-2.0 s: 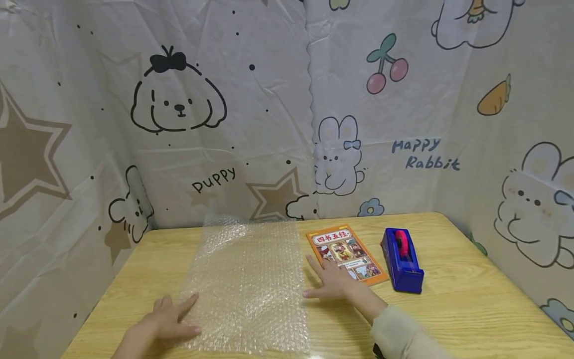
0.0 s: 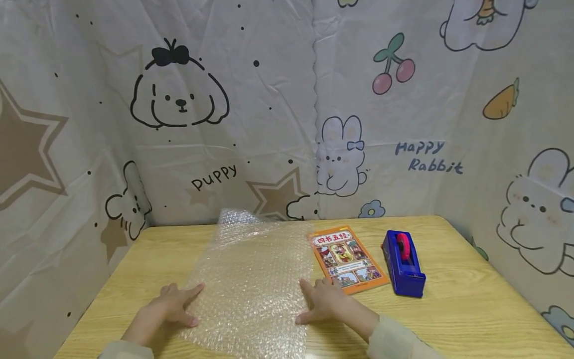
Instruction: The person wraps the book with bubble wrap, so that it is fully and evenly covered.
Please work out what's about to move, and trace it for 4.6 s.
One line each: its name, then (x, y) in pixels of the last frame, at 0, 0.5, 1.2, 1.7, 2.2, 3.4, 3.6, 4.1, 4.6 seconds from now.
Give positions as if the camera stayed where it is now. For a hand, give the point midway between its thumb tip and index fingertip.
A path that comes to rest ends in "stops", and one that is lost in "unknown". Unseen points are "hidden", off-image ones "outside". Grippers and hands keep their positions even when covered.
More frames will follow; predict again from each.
bubble wrap sheet: (253, 286) (255, 287) (261, 287) (264, 282) (258, 283) stops
left hand: (204, 299) (205, 299) (213, 294) (269, 293) (267, 300) (330, 294) (337, 294) (339, 285) (340, 280)
right hand: (297, 297) (299, 303) (301, 302) (329, 278) (353, 271) (367, 281) (367, 285) stops

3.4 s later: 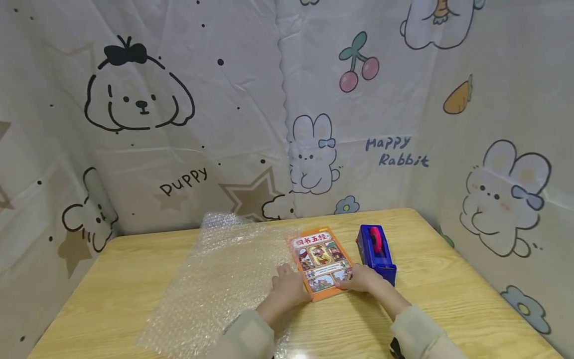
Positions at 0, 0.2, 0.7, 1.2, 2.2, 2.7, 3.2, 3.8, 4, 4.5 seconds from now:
orange illustrated book: (322, 261) (323, 262) (328, 262) (329, 260) (322, 243) (301, 240) (271, 255) (245, 269) (238, 271) (237, 276)
left hand: (307, 292) (313, 291) (315, 283) (316, 277) (301, 255) (272, 257) (244, 263) (219, 281) (214, 284) (216, 286)
right hand: (342, 277) (343, 280) (344, 281) (342, 284) (343, 254) (325, 244) (297, 254) (267, 260) (262, 265) (259, 270)

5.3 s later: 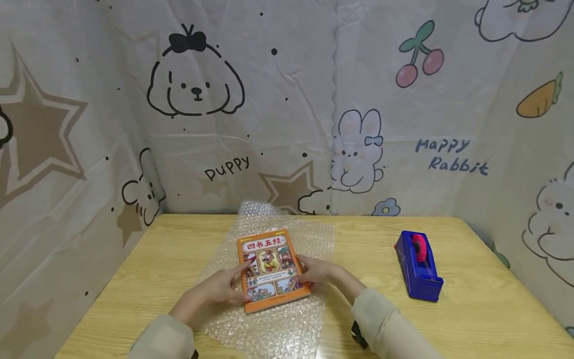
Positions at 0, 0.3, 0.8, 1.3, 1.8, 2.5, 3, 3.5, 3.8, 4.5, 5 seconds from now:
bubble wrap sheet: (266, 281) (266, 281) (266, 281) (265, 281) (267, 273) (268, 268) (268, 267) (267, 267) (270, 268) (290, 276) (310, 288)
orange illustrated book: (272, 269) (271, 270) (271, 271) (271, 270) (271, 271) (271, 271) (271, 271) (271, 270) (273, 272) (295, 282) (315, 295)
left hand: (253, 276) (252, 280) (251, 282) (253, 280) (252, 280) (254, 273) (254, 277) (253, 277) (256, 278) (276, 287) (293, 298)
right hand: (293, 265) (294, 267) (300, 311) (305, 327) (301, 302) (299, 282) (296, 268) (293, 282) (296, 284) (318, 298) (338, 315)

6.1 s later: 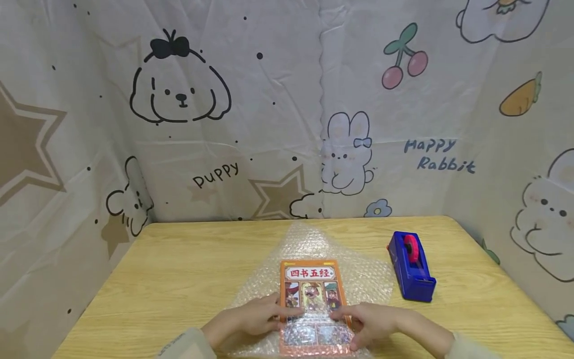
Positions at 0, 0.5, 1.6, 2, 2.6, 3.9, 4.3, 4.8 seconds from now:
bubble wrap sheet: (310, 296) (309, 294) (312, 303) (311, 306) (313, 305) (315, 306) (309, 305) (299, 304)
left hand: (295, 314) (296, 319) (293, 319) (296, 319) (305, 305) (306, 311) stops
right hand: (337, 325) (330, 250) (329, 262) (331, 279) (329, 284) (385, 278) (370, 273) (329, 279)

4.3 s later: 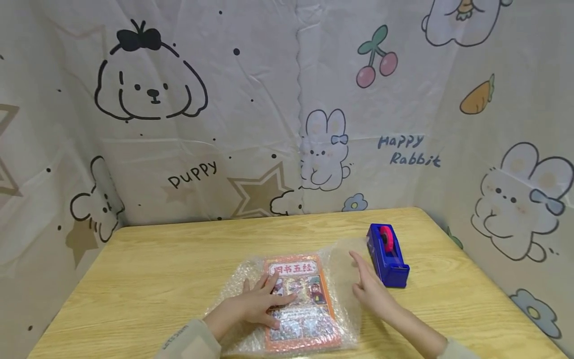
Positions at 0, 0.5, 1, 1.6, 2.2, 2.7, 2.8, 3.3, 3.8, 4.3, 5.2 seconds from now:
bubble wrap sheet: (292, 300) (282, 300) (283, 300) (283, 301) (283, 303) (284, 303) (284, 303) (285, 303) (281, 303) (277, 303) (300, 302)
left hand: (289, 307) (289, 308) (289, 300) (287, 304) (287, 304) (286, 304) (286, 304) (286, 304) (252, 292) (226, 279) (284, 299)
right hand: (350, 265) (311, 273) (300, 281) (303, 270) (301, 268) (298, 288) stops

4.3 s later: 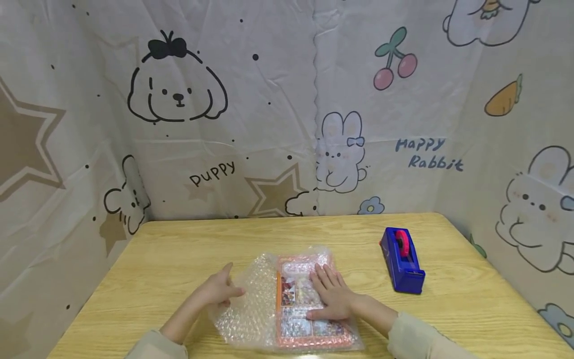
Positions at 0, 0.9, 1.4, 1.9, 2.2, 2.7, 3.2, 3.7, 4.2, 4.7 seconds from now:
bubble wrap sheet: (289, 300) (311, 301) (312, 301) (312, 301) (314, 301) (314, 302) (314, 303) hidden hidden hidden
left hand: (240, 275) (296, 297) (307, 305) (307, 298) stops

